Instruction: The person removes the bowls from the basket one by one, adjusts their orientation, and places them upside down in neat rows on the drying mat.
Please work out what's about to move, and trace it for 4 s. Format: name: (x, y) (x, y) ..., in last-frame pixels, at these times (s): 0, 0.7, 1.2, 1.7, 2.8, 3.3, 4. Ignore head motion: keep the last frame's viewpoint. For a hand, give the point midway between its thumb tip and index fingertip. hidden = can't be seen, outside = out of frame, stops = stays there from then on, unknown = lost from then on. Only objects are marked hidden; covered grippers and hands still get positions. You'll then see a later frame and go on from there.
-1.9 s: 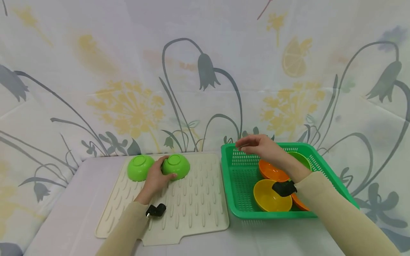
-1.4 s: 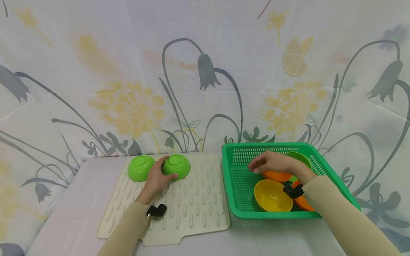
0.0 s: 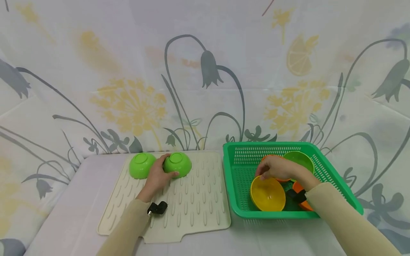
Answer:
yellow plastic bowl: (268, 194) (259, 184) (264, 181) (257, 179) (224, 190) (215, 192) (209, 190)
left hand: (176, 162) (177, 161) (176, 161) (176, 161) (202, 181) (206, 189) (199, 186)
right hand: (259, 178) (263, 169) (265, 166) (259, 163) (232, 174) (226, 176) (223, 176)

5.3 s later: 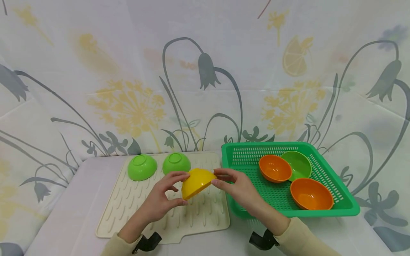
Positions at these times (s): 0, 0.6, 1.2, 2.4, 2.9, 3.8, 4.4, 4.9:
yellow plastic bowl: (199, 183) (201, 188) (197, 191) (194, 172) (206, 163) (202, 163) stops
left hand: (191, 188) (195, 195) (188, 191) (194, 171) (205, 163) (200, 162) stops
right hand: (214, 175) (209, 179) (205, 183) (206, 171) (215, 163) (210, 165) (207, 162) (200, 159)

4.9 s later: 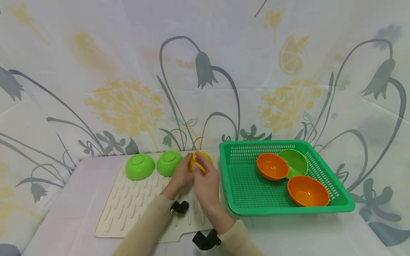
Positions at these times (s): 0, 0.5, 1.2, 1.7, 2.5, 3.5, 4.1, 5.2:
orange plastic bowl: (272, 166) (272, 166) (272, 166) (272, 166) (270, 170) (270, 167) (255, 172) (214, 185)
right hand: (198, 158) (228, 143) (273, 139) (282, 153) (280, 161) (279, 158) (264, 161) (229, 175)

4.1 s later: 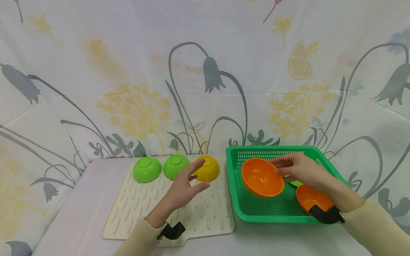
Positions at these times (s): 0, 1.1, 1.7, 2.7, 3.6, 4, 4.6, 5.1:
orange plastic bowl: (262, 178) (221, 190) (217, 191) (210, 190) (210, 193) (212, 193) (209, 197) (198, 201)
left hand: (209, 171) (214, 188) (207, 189) (200, 189) (204, 197) (201, 192) (200, 196) (195, 198)
right hand: (272, 166) (236, 180) (234, 184) (227, 188) (226, 183) (226, 185) (220, 192) (207, 198)

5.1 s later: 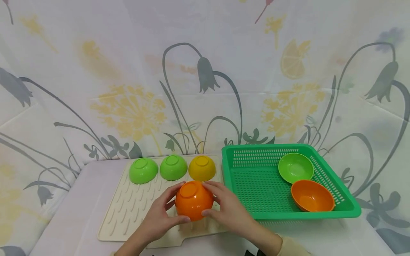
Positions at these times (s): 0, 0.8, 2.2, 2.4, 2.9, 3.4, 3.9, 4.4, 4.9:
orange plastic bowl: (194, 201) (169, 197) (136, 197) stops
left hand: (191, 198) (168, 195) (137, 194) stops
right hand: (203, 197) (181, 193) (151, 202) (150, 203) (155, 196) (171, 176) (225, 152) (279, 152) (293, 176)

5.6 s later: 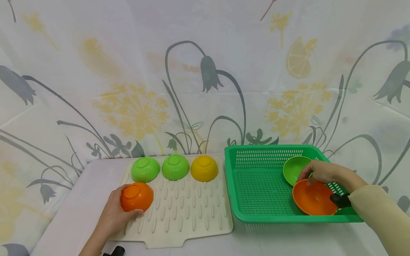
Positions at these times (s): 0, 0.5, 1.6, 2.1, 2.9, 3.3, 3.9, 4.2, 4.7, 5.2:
orange plastic bowl: (315, 198) (305, 194) (281, 183) (266, 189) (236, 202) (218, 200) (199, 195) (194, 194) stops
left hand: (138, 197) (138, 198) (138, 197) (138, 196) (149, 189) (172, 189) (190, 191) stops
right hand: (303, 183) (301, 181) (286, 171) (271, 175) (241, 183) (226, 183) (211, 182) stops

